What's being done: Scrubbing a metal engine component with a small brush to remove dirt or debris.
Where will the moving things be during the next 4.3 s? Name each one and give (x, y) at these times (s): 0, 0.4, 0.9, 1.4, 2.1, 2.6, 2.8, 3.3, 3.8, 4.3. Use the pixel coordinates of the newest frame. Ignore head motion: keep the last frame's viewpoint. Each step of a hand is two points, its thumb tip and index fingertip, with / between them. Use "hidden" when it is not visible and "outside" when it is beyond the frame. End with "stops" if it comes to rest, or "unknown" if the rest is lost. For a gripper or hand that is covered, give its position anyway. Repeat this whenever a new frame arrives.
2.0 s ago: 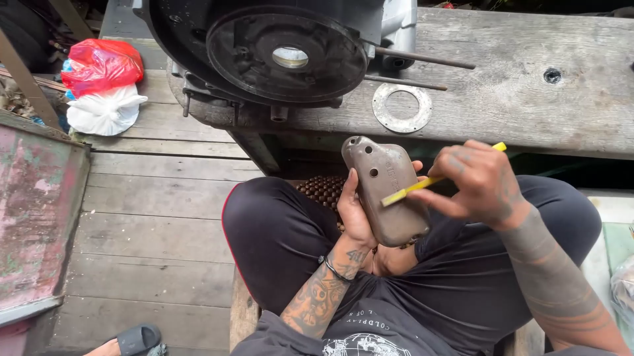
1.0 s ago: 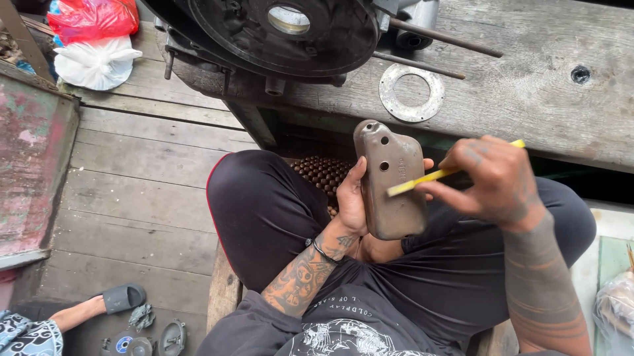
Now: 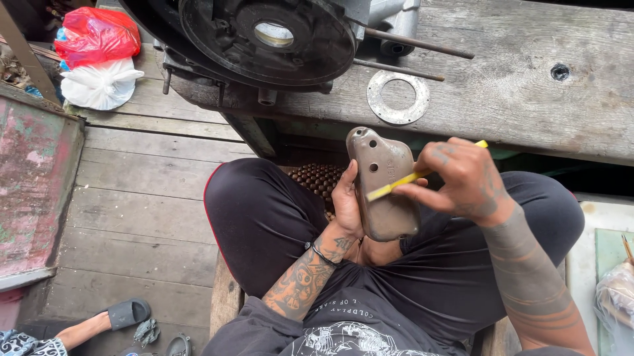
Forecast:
small yellow brush: (420, 174) (428, 161) (438, 158) (428, 171) (427, 167) (427, 162) (426, 163) (423, 166) (430, 156) (430, 164)
left hand: (356, 158)/(400, 154) (358, 159)/(399, 158) (357, 156)/(396, 156) (355, 168)/(394, 165) (354, 161)/(396, 153) (345, 161)/(390, 146) (344, 161)/(387, 143) (341, 161)/(386, 147) (346, 153)/(387, 141) (350, 143)/(406, 146)
right hand: (394, 184)/(420, 170) (404, 170)/(427, 157) (411, 166)/(437, 154) (401, 181)/(424, 169) (402, 175)/(426, 162) (401, 174)/(429, 160) (401, 177)/(431, 161) (397, 177)/(422, 164) (406, 166)/(431, 153) (404, 175)/(429, 161)

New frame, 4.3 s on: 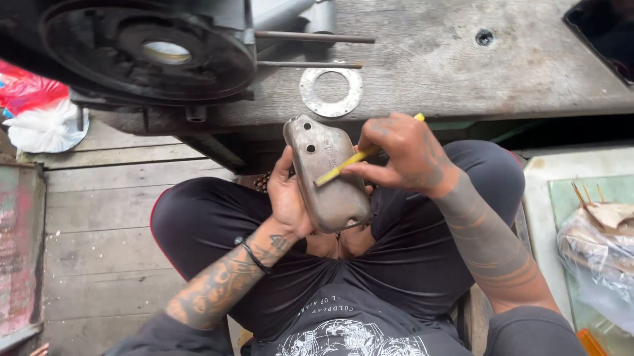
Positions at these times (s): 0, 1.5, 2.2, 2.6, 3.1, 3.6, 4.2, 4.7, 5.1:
brownish metal engine cover with holes: (328, 174) (319, 180) (314, 176) (317, 177) (315, 175) stops
small yellow brush: (365, 153) (362, 127) (345, 162) (353, 157) (358, 146) (369, 130) (358, 144) (353, 143) (352, 146)
left hand: (284, 146)/(344, 138) (281, 152)/(327, 140) (277, 150)/(326, 139) (280, 151)/(328, 139) (274, 150)/(328, 139) (275, 149)/(328, 139) (275, 145)/(316, 136) stops
right hand: (341, 168)/(364, 150) (340, 151)/(369, 123) (327, 182)/(344, 159) (332, 178)/(355, 157) (335, 163)/(361, 146) (348, 148)/(372, 129) (334, 164)/(360, 141) (327, 160)/(353, 142) (326, 162)/(351, 144)

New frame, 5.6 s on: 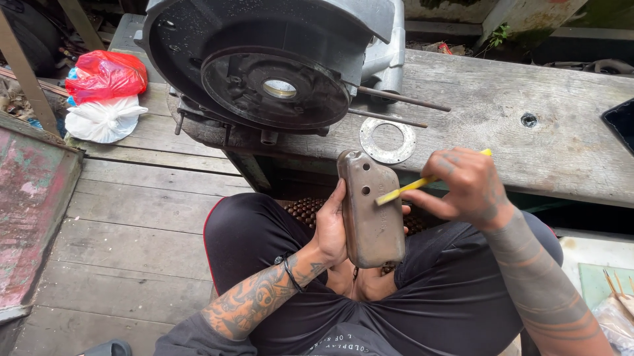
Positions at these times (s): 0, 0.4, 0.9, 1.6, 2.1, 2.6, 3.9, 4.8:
small yellow brush: (427, 180) (426, 181) (426, 185) (412, 187) (415, 193) (402, 206) (409, 193) (401, 205)
left hand: (345, 178)/(381, 178) (346, 179)/(381, 179) (348, 179)/(385, 179) (347, 179)/(387, 177) (339, 175)/(378, 168) (336, 176)/(368, 172) (343, 177)/(378, 178) (343, 176)/(379, 176)
right hand: (402, 191)/(428, 179) (401, 193)/(428, 180) (400, 196)/(426, 185) (389, 199)/(415, 186) (390, 206)/(415, 190) (377, 221)/(402, 203) (385, 202)/(410, 191) (377, 218)/(403, 204)

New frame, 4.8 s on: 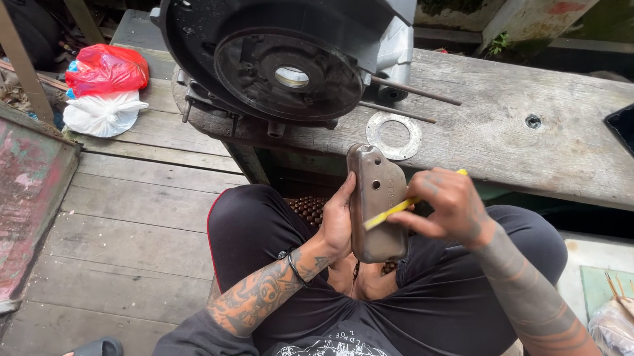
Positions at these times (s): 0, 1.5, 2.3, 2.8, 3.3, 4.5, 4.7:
small yellow brush: (410, 202) (415, 190) (423, 185) (419, 195) (414, 198) (420, 190) (421, 193)
right hand: (387, 214)/(412, 201) (393, 199)/(416, 186) (402, 193)/(427, 183) (396, 205)/(422, 192) (392, 207)/(415, 196) (398, 199)/(420, 188) (396, 204)/(424, 192)

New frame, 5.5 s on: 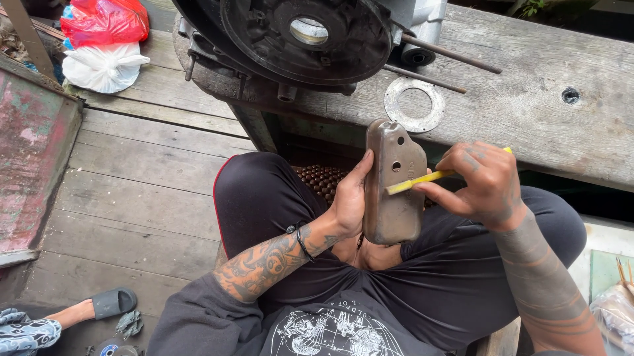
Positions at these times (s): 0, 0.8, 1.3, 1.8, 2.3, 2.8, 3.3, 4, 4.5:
right hand: (413, 183)/(444, 173) (410, 183)/(443, 175) (421, 176)/(456, 168) (411, 187)/(443, 178) (410, 185)/(441, 177) (420, 177)/(452, 169) (412, 189)/(442, 179) (419, 181)/(450, 172) (414, 190)/(443, 179)

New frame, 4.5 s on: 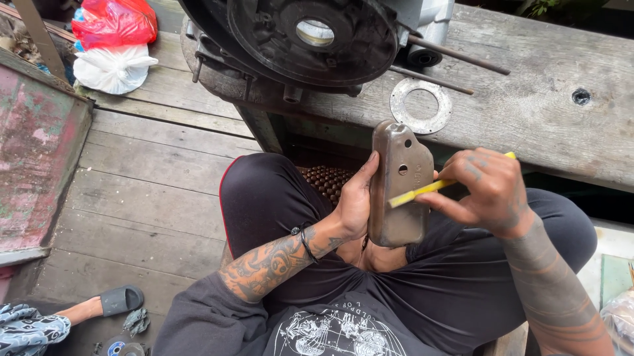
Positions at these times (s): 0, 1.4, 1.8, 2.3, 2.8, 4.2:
left hand: (374, 154)/(418, 154) (372, 153)/(416, 152) (373, 153)/(417, 152) (375, 154)/(420, 154) (376, 157)/(414, 155) (372, 156)/(405, 154)

